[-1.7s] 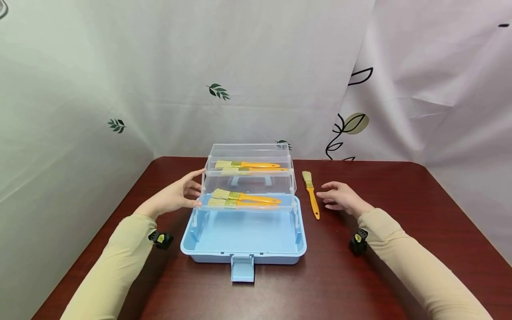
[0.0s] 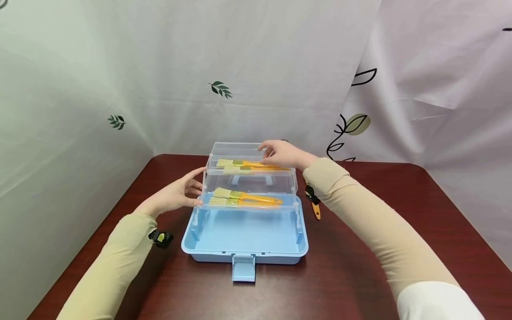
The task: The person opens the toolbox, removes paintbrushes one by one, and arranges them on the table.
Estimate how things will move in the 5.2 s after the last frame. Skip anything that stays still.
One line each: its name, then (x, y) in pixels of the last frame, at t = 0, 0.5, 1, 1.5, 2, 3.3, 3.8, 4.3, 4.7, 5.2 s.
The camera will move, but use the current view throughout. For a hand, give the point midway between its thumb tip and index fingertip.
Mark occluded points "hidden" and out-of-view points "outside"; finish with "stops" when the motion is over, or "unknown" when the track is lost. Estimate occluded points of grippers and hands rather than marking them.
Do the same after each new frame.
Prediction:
orange-handled paintbrush: (254, 168) (254, 168) (254, 168) (254, 168) (254, 168) (254, 168) (253, 165) (251, 155) (258, 136) (262, 141)
right hand: (255, 156) (257, 165) (258, 166) (258, 167) (260, 167) (260, 167) (256, 166) (252, 158) (256, 141) (260, 143)

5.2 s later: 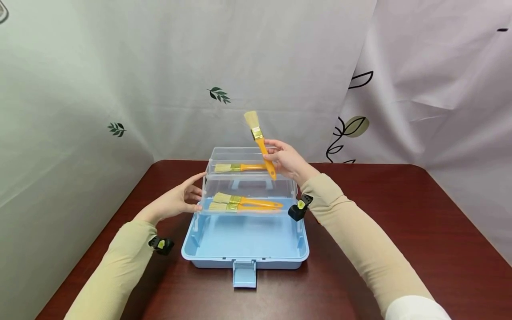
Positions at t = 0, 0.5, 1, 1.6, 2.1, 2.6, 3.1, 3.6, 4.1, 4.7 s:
orange-handled paintbrush: (261, 145) (269, 154) (278, 160) (299, 166) (319, 178) (329, 187) (333, 193) (333, 195) stops
right hand: (259, 147) (267, 156) (276, 163) (294, 168) (313, 179) (325, 188) (328, 193) (327, 196) (325, 198) (324, 200)

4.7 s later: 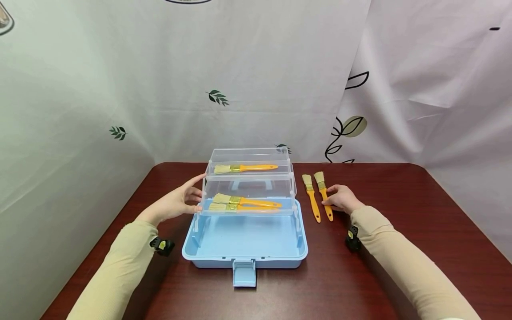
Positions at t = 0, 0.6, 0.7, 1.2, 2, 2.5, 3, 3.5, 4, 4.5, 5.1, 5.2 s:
right hand: (323, 199) (324, 200) (324, 200) (325, 192) (311, 187) (295, 171) (280, 159) (263, 157) (255, 162) (252, 165) stops

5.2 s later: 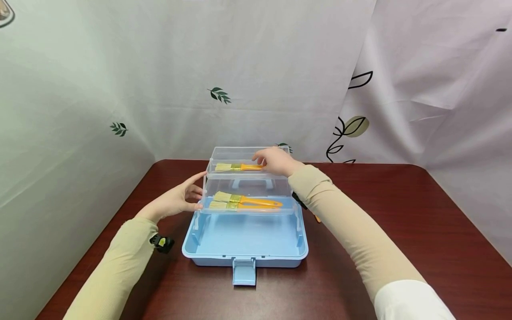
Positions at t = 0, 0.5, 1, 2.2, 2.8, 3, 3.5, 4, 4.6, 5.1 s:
orange-handled paintbrush: (246, 167) (245, 168) (245, 168) (246, 167) (243, 157) (242, 150) (254, 145) (267, 142) (289, 159) (305, 175)
right hand: (253, 165) (253, 166) (252, 167) (252, 168) (247, 160) (246, 155) (256, 150) (268, 149) (289, 167) (305, 182)

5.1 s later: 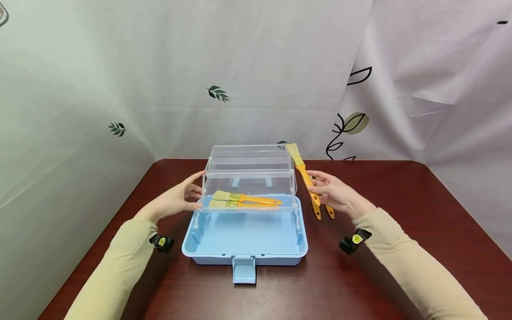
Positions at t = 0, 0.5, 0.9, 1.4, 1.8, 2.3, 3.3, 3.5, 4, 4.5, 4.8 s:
orange-handled paintbrush: (304, 173) (325, 179) (336, 182) (343, 185) (342, 188) (339, 190) (336, 192) (337, 192) (331, 183) stops
right hand: (304, 180) (323, 186) (335, 186) (343, 189) (342, 193) (339, 195) (335, 200) (336, 200) (339, 196) (331, 186) (315, 180)

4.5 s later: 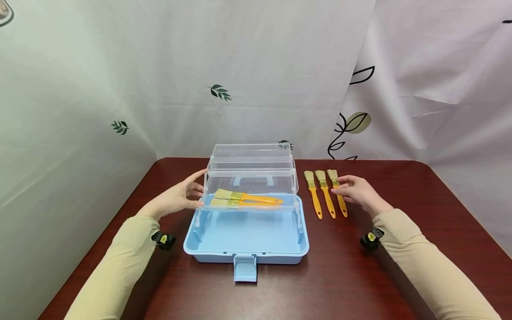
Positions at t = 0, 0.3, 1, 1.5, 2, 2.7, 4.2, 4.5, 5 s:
right hand: (333, 186) (316, 179) (271, 178) (251, 192) (249, 195) stops

